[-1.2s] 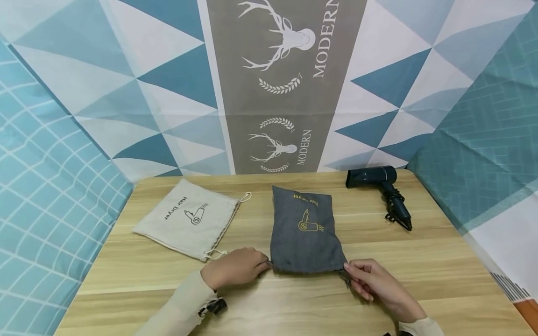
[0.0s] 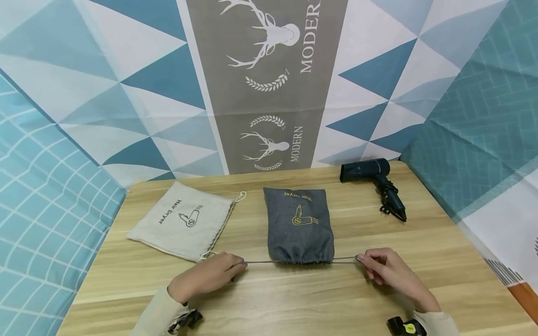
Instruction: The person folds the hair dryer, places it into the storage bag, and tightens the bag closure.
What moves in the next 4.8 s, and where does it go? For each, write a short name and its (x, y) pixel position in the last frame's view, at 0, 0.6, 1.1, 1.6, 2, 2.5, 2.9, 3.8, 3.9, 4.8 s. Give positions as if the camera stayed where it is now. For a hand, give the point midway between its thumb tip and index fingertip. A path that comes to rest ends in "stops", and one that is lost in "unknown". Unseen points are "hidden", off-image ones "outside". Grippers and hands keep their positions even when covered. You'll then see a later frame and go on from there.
left hand: (236, 275) (224, 265) (214, 260) (220, 264) (226, 269) (248, 252) (271, 233) (344, 183) (349, 176) (347, 176)
right hand: (363, 267) (366, 259) (367, 258) (362, 246) (365, 240) (382, 224) (394, 197) (385, 189) stops

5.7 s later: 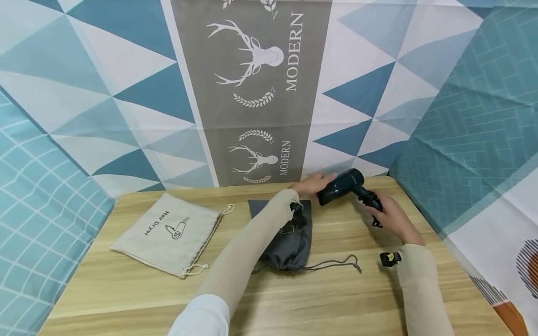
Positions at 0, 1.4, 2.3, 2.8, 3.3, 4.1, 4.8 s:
dark teal hair dryer: (351, 189) (313, 191) (287, 206) (279, 215) (269, 227) (259, 235) (254, 237)
left hand: (328, 178) (306, 176) (276, 189) (267, 196) (256, 203) (248, 203) (239, 205)
right hand: (364, 200) (338, 203) (316, 219) (311, 227) (305, 235) (290, 247) (290, 244)

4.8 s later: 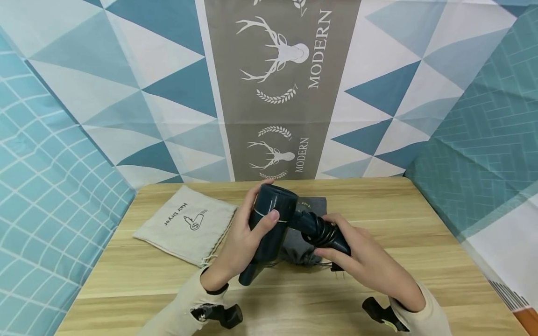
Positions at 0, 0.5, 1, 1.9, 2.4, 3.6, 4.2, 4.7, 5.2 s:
dark teal hair dryer: (284, 228) (285, 230) (284, 232) (280, 243) (268, 254) (273, 269) (269, 266) (270, 265) (266, 262)
left hand: (269, 197) (266, 199) (263, 200) (259, 206) (255, 222) (262, 235) (255, 230) (251, 227) (246, 224)
right hand: (315, 237) (315, 237) (315, 237) (310, 242) (302, 255) (303, 272) (297, 269) (294, 265) (288, 260)

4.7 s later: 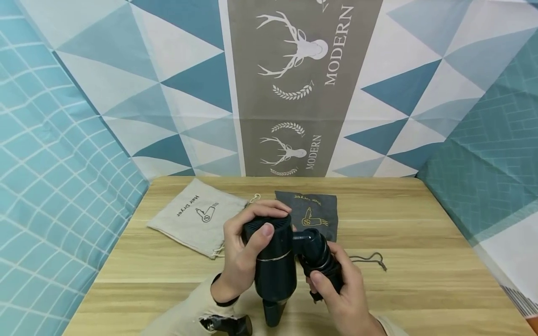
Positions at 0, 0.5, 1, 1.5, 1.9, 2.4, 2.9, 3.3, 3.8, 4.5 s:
beige drawstring bag: (199, 216) (199, 216) (199, 216) (199, 216) (199, 216) (199, 216) (199, 216) (199, 216) (203, 216) (218, 218)
dark teal hair dryer: (288, 259) (285, 255) (286, 255) (279, 245) (285, 240) (293, 245) (296, 248) (301, 244) (295, 248) (295, 247)
left hand: (273, 221) (268, 218) (272, 219) (261, 204) (264, 200) (285, 206) (267, 207) (237, 227) (227, 233) (236, 222)
right hand: (310, 260) (304, 255) (307, 251) (310, 275) (320, 265) (312, 276) (315, 274) (318, 274) (313, 275) (314, 275)

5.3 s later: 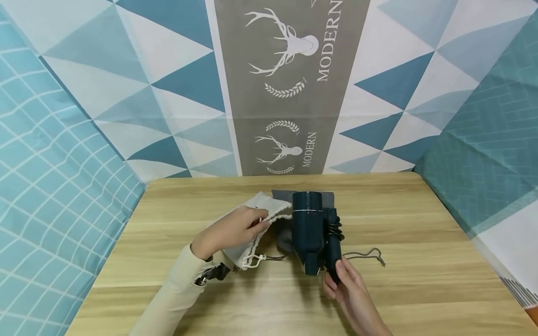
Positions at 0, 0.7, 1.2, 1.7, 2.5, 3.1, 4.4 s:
beige drawstring bag: (250, 231) (258, 238) (251, 244) (250, 244) (252, 232) (252, 245) (251, 241)
dark teal hair dryer: (314, 230) (312, 231) (296, 247) (299, 246) (291, 262) (299, 265) (292, 272)
left hand: (260, 228) (257, 216) (260, 218) (261, 216) (265, 227) (270, 244) (273, 243)
right hand: (329, 263) (327, 263) (319, 272) (327, 268) (314, 277) (322, 268) (318, 293)

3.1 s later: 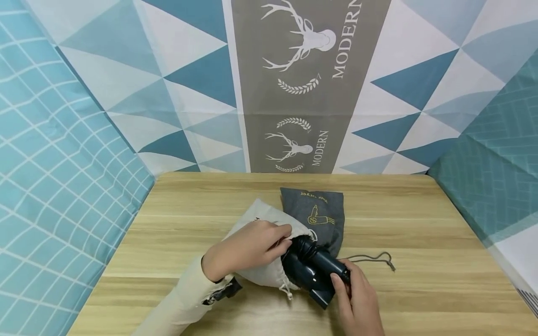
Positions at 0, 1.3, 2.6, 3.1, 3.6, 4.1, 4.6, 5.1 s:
beige drawstring bag: (262, 245) (261, 240) (260, 245) (262, 243) (263, 240) (267, 231) stops
dark teal hair dryer: (308, 266) (301, 273) (289, 261) (282, 251) (278, 243) (278, 242) (278, 249) (279, 246)
left hand: (280, 243) (282, 242) (274, 231) (273, 228) (274, 223) (273, 234) stops
right hand: (332, 271) (326, 296) (315, 282) (298, 262) (281, 246) (279, 242) (279, 244) (281, 246)

